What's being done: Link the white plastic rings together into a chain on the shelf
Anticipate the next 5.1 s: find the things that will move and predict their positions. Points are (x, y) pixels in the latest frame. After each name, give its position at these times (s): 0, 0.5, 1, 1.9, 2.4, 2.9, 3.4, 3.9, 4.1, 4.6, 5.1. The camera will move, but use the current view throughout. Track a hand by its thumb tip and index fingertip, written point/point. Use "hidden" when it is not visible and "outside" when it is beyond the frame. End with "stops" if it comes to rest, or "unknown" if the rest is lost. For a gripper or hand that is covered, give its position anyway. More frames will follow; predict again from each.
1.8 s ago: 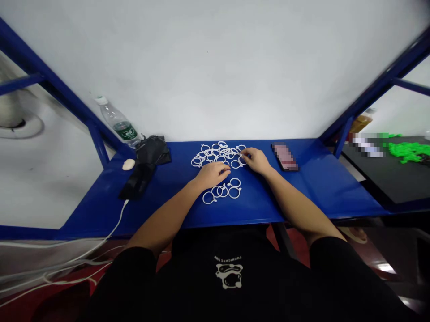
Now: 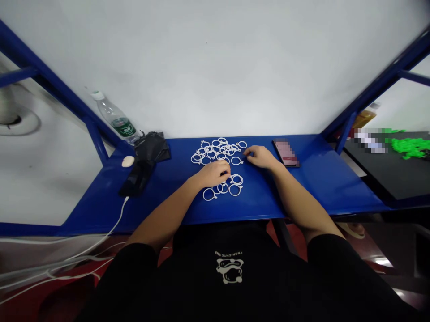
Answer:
white plastic ring: (236, 161) (235, 157) (228, 167) (238, 181) stops
white plastic ring: (242, 145) (242, 145) (242, 145) (241, 145) (246, 155) (229, 163) (230, 166) (238, 169) (243, 170) stops
white plastic ring: hidden hidden hidden hidden hidden hidden hidden (225, 161) (225, 164) (228, 164) (233, 166)
left hand: (229, 173)/(230, 176) (230, 168)/(232, 166) (229, 162)/(229, 163) (228, 169)/(229, 170) (231, 174)/(231, 174) (227, 167)/(228, 166) (229, 164)/(229, 166) (224, 168)/(227, 165) (226, 170)/(227, 169) (228, 172)/(227, 169) (227, 165)/(230, 164)
right hand: (249, 158)/(243, 155) (243, 159)/(242, 159) (231, 163)/(229, 164) (243, 151)/(240, 144) (246, 158)/(244, 155) (232, 165)/(228, 165) (231, 163)/(228, 165) (235, 167)/(235, 169) (235, 163)/(233, 163) (233, 167)/(231, 166) (233, 165)/(234, 166)

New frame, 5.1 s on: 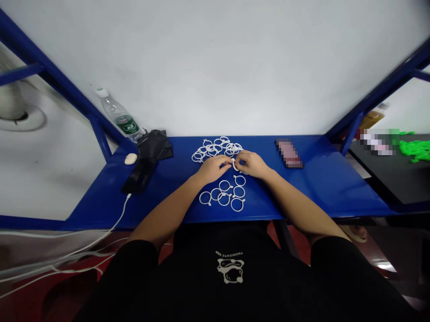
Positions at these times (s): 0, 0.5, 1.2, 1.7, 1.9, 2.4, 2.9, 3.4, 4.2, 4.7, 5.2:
white plastic ring: hidden hidden hidden hidden (198, 158) (207, 154) (207, 157) (228, 159) (233, 165) (234, 170) (234, 170)
white plastic ring: hidden hidden hidden hidden hidden hidden hidden (197, 157) (197, 157) (201, 154) (204, 148)
left hand: (229, 165)/(232, 163) (230, 161)/(231, 161) (230, 162)/(229, 163) (230, 162)/(229, 163) (229, 161)/(230, 162) (210, 154)/(209, 153) (205, 157)/(205, 158) (225, 158)/(226, 159) (230, 163)/(230, 164) (202, 161)/(195, 162) (204, 152)/(203, 154)
right hand: (235, 164)/(236, 166) (234, 162)/(234, 163) (233, 163)/(232, 165) (233, 163)/(232, 164) (234, 164)/(233, 163) (241, 156)/(238, 154) (239, 156)/(237, 153) (231, 161)/(228, 157) (231, 161)/(233, 162) (237, 156)/(236, 156) (235, 160)/(232, 159)

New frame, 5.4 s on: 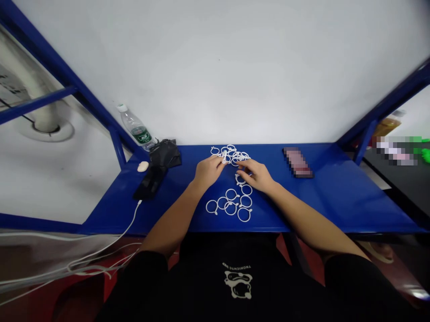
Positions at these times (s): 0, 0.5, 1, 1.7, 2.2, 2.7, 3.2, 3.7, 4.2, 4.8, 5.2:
white plastic ring: (224, 160) (237, 170) (241, 179) hidden hidden hidden hidden hidden hidden hidden hidden
white plastic ring: hidden hidden (218, 158) (220, 163) (237, 171) (239, 183) (240, 184) (240, 184) hidden hidden hidden
white plastic ring: hidden hidden hidden hidden hidden (245, 157) (245, 158) (234, 168) (235, 178) (232, 182) (232, 182)
left hand: (224, 162)/(224, 163) (236, 169)/(236, 170) (215, 158)/(210, 164) (217, 160)/(218, 161) (236, 170)/(238, 170) (237, 179)/(237, 182) (238, 179)/(238, 179) (237, 171)/(234, 172) (233, 174)/(237, 175) (234, 171)/(235, 170) (236, 173)/(239, 167)
right hand: (238, 172)/(234, 165) (240, 172)/(233, 169) (246, 165)/(239, 160) (235, 177)/(229, 173) (237, 169)/(236, 169) (253, 158)/(249, 152) (252, 160)/(249, 161) (237, 170)/(235, 170) (250, 162)/(245, 159) (252, 158)/(250, 157) (249, 157)/(247, 156)

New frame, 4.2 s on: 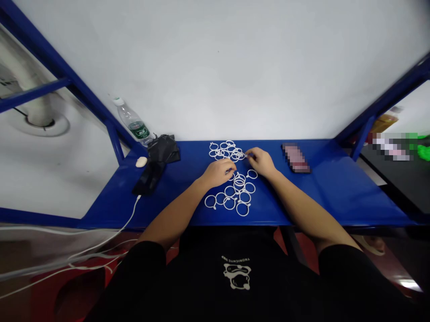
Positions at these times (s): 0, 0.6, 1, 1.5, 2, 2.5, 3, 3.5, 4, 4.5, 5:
white plastic ring: (240, 155) (243, 156) (243, 153) (236, 164) (236, 172) (240, 175) hidden hidden hidden hidden hidden
white plastic ring: hidden hidden hidden (239, 152) (239, 152) (240, 154) (234, 159) (235, 166) (240, 175) (240, 177) hidden
left hand: (232, 170)/(236, 170) (233, 166)/(234, 165) (235, 168)/(238, 162) (236, 165)/(236, 166) (232, 173)/(233, 176) (236, 173)/(236, 174) (234, 164)/(236, 160) (234, 166)/(233, 168) (238, 177)/(236, 177) (233, 164)/(235, 158) (234, 167)/(235, 170)
right hand: (249, 158)/(244, 155) (251, 154)/(249, 152) (248, 153)/(246, 151) (237, 163)/(234, 164) (248, 157)/(243, 150) (246, 157)/(245, 156) (241, 159)/(239, 160) (236, 166)/(236, 168) (240, 160)/(240, 156) (239, 163)/(238, 163) (237, 166)/(236, 165)

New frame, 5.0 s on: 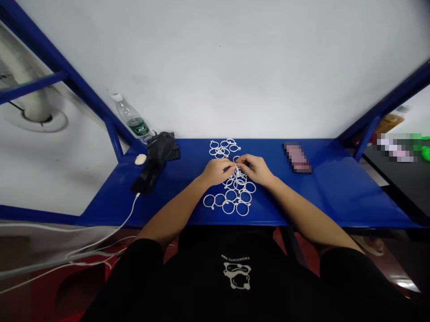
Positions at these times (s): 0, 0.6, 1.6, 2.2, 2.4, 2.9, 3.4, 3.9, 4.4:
white plastic ring: hidden hidden hidden (225, 152) (225, 152) (223, 154) (233, 159) (237, 167) (238, 167)
left hand: (234, 166)/(235, 169) (233, 166)/(232, 172) (235, 163)/(235, 164) (235, 167)/(236, 170) (231, 163)/(234, 162) (222, 160)/(224, 158) (234, 162)/(233, 163) (235, 165)/(237, 163) (220, 156)/(219, 153)

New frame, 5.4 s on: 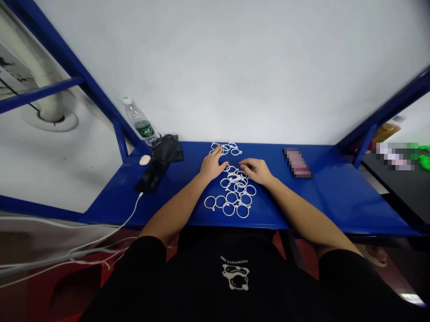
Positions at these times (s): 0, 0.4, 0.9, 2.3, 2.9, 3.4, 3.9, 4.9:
white plastic ring: (221, 161) (238, 168) (237, 171) (239, 172) hidden hidden hidden hidden
white plastic ring: (234, 152) (234, 152) (234, 152) (235, 151) (233, 157) (230, 162) (228, 169) hidden
white plastic ring: hidden (219, 152) (219, 152) (219, 152) (219, 152) (219, 153) (222, 157) (233, 163)
left hand: (226, 162)/(225, 148) (240, 172)/(240, 171) (236, 168)/(236, 168) (235, 168)/(236, 169) (232, 162)/(234, 163) (226, 160)/(225, 150) (224, 161)/(226, 158) (232, 162)/(232, 162)
right hand: (241, 166)/(238, 165) (241, 165)/(236, 164) (239, 168)/(238, 169) (240, 154)/(240, 153) (234, 163)/(236, 164) (236, 163)/(235, 163) (232, 167)/(233, 168) (236, 163)/(233, 164)

